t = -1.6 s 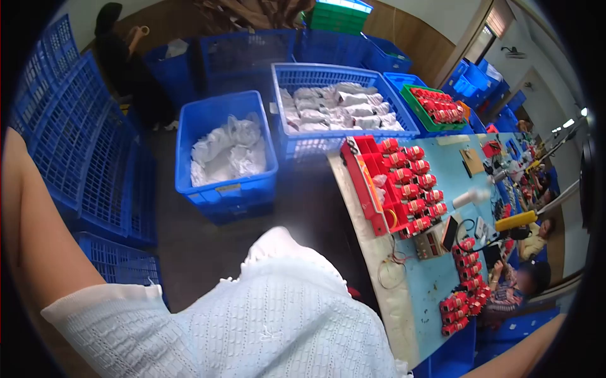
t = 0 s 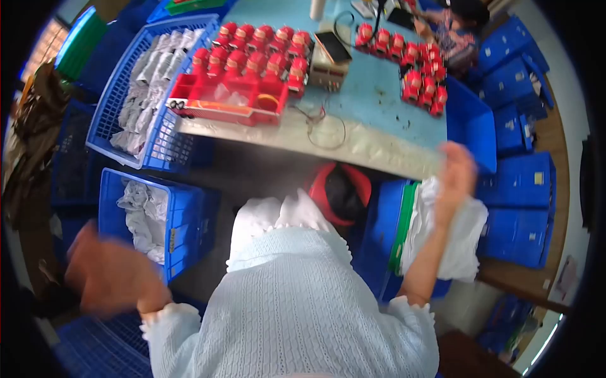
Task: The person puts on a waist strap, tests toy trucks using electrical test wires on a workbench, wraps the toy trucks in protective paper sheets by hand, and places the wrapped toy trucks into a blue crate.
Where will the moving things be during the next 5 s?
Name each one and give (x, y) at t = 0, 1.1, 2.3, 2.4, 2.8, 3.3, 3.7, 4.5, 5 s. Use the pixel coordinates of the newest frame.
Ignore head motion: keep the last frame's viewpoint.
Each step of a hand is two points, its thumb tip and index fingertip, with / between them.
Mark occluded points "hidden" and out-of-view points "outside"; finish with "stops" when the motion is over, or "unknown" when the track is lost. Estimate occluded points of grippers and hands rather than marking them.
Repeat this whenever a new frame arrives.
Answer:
black waist strap with pouch: (343, 194) (334, 192) (366, 244) (366, 253) (351, 301) (334, 320) (353, 300) (326, 234) (215, 237)
left hand: (149, 221)/(124, 197) (231, 281)/(233, 281) (202, 280)/(204, 284) (199, 278)/(201, 282) (188, 267)/(190, 272) (188, 261)/(188, 267) (191, 264)/(192, 271) (184, 256)/(200, 268) (205, 234)/(222, 268)
right hand: (416, 169)/(422, 154) (338, 189)/(345, 180) (381, 267)/(391, 268) (379, 275)/(388, 276) (352, 297)/(359, 297) (327, 321)/(330, 327) (359, 287)/(355, 288) (363, 212)/(367, 196) (249, 232)/(245, 223)

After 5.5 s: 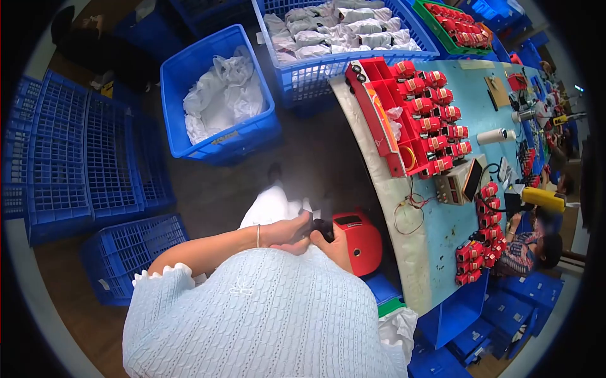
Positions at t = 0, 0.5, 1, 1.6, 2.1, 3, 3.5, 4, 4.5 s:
black waist strap with pouch: (322, 228) (337, 225) (342, 232) (345, 227) (380, 177) (379, 167) hidden hidden hidden
left hand: (306, 208)/(307, 249) (321, 225)/(321, 228) (330, 231)/(327, 229) (346, 236)/(344, 224) (373, 174)/(369, 165) (377, 159)/(377, 162) (395, 180)/(411, 174) (474, 255)/(469, 243) (467, 253)/(464, 243)
right hand: (311, 231)/(308, 227) (329, 224)/(328, 226) (352, 228)/(349, 225) (355, 224)/(350, 222) (390, 178)/(385, 175) (383, 173)/(377, 174) (424, 245)/(427, 244) (473, 276)/(476, 285) (466, 274)/(468, 278)

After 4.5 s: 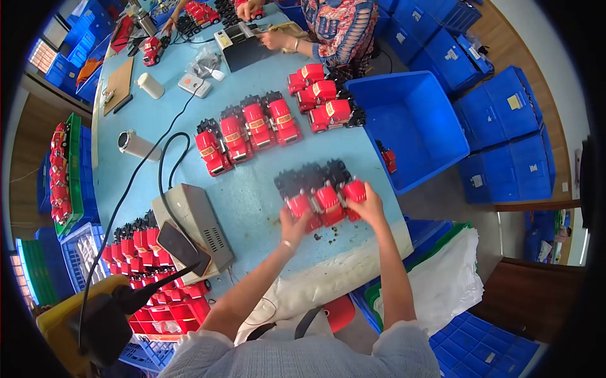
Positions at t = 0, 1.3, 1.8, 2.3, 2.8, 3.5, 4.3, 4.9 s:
red toy truck cab: (298, 201) (284, 297) (284, 297) (284, 297) (283, 298) (184, 352) (184, 374) (159, 358)
red toy truck cab: (325, 197) (309, 289) stops
red toy truck cab: (351, 192) (334, 283) stops
row of four red toy truck cabs: (246, 132) (244, 128) (248, 159) (275, 212) (273, 237) stops
red and black test wires with probe: (263, 308) (263, 308) (263, 308) (263, 308) (263, 308) (249, 302) (212, 338) (173, 371)
left hand: (307, 211)/(293, 205) (216, 147)/(191, 152) (229, 187)/(216, 190) (256, 246)/(240, 237) (243, 354)/(234, 334) (181, 373)/(162, 358) outside/(161, 376) (138, 376)/(149, 369)
right hand: (348, 202)/(359, 190) (270, 119)/(286, 101) (278, 146)/(288, 129) (308, 208)/(322, 190) (276, 321)/(289, 314) (235, 320)/(241, 315) (186, 366)/(186, 352) outside

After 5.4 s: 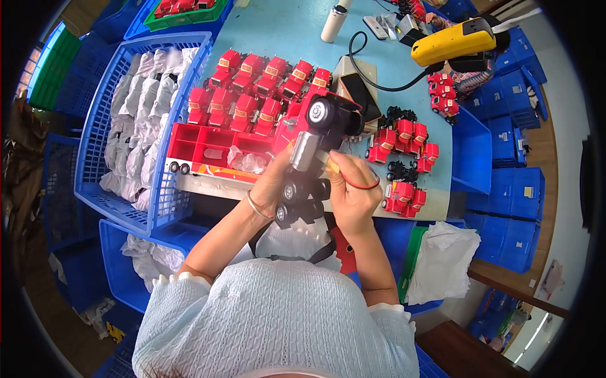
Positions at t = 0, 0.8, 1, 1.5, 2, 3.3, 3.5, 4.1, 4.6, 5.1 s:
red toy truck cab: (311, 151) (344, 171) (347, 187) (335, 196) (332, 190) (356, 173) (327, 154) (318, 142) (325, 166) (202, 31)
red and black test wires with probe: (343, 172) (339, 173) (338, 173) (337, 173) (337, 173) (344, 170) (346, 169) (350, 168) (353, 177) (354, 183)
left hand: (291, 145)/(314, 149) (326, 149)/(330, 130) (337, 160)/(342, 157) (310, 161)/(315, 138) (310, 160)/(313, 135) (330, 188)/(336, 184) (305, 164)/(321, 166) (287, 178)/(303, 162) (286, 176)/(284, 139) (205, 37)/(196, 27)
right hand: (330, 166)/(336, 153) (323, 201)/(319, 187) (329, 204)/(328, 196) (316, 200)/(317, 195) (317, 193)/(317, 192) (342, 197)/(346, 184) (333, 203)/(335, 189) (330, 178)/(336, 159) (313, 179)/(330, 146) (400, 167)/(410, 159)

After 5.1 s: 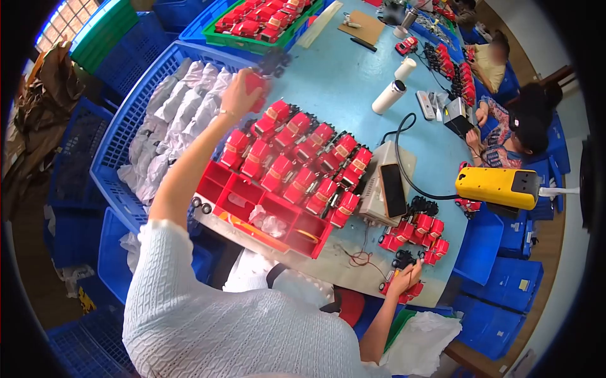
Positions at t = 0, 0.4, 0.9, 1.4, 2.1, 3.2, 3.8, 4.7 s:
red toy truck cab: (259, 80) (249, 112) stops
red toy truck cab: (397, 279) (400, 279) (369, 280) (335, 242) (335, 264) (338, 265) (345, 264) (339, 272)
red and black test wires with probe: (359, 257) (359, 257) (357, 258) (353, 260) (342, 285) (349, 282) (355, 286) (352, 255)
left hand: (261, 89)/(254, 73) (260, 108)/(255, 88) (342, 268)/(375, 246) (317, 248)/(329, 239) (317, 269)/(336, 253) (319, 265)/(338, 259) (333, 276)/(342, 236) (327, 240)/(336, 223)
right hand: (407, 264)/(419, 259) (402, 279)/(416, 280) (364, 290)/(389, 289) (350, 289)/(357, 276) (335, 299)/(345, 292) (339, 293)/(350, 288) (316, 334)/(317, 321) (323, 271)/(324, 269)

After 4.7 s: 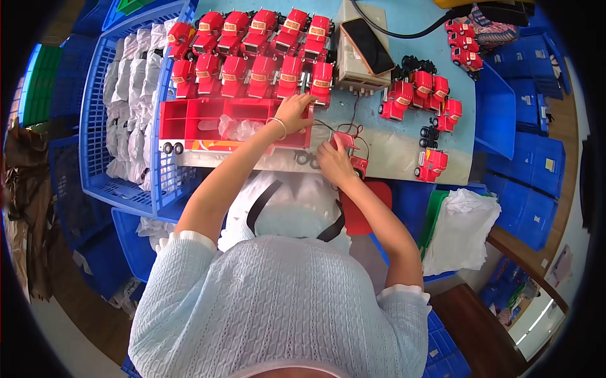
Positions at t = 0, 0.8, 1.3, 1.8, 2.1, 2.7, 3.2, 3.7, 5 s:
red toy truck cab: (341, 156) (371, 163) (329, 109) (309, 109) (313, 116) (227, 105) (209, 120) stops
red toy truck cab: (431, 161) (431, 161) (431, 161) (431, 161) (431, 161) (431, 161) (431, 172) (463, 130) (460, 142)
row of four red toy truck cabs: (423, 93) (423, 93) (423, 93) (423, 93) (423, 93) (423, 93) (423, 93) (430, 92) (420, 133)
red and black test wires with probe: (347, 131) (347, 131) (356, 128) (334, 122) (347, 129) (356, 132) (354, 139) stops
left hand: (312, 122)/(315, 100) (320, 137)/(326, 108) (273, 131)/(314, 138) (244, 147)/(287, 147) (264, 164)/(288, 140) (225, 153)/(215, 127) (216, 156)/(201, 138) (420, 101)/(402, 79) (345, 137)/(344, 111)
right hand: (322, 160)/(322, 158) (349, 177)/(351, 165) (341, 176)/(339, 162) (316, 168)/(303, 151) (336, 139)/(340, 125) (370, 146)/(377, 146) (434, 172)/(451, 170) (463, 127)/(475, 130) (451, 182)/(461, 185)

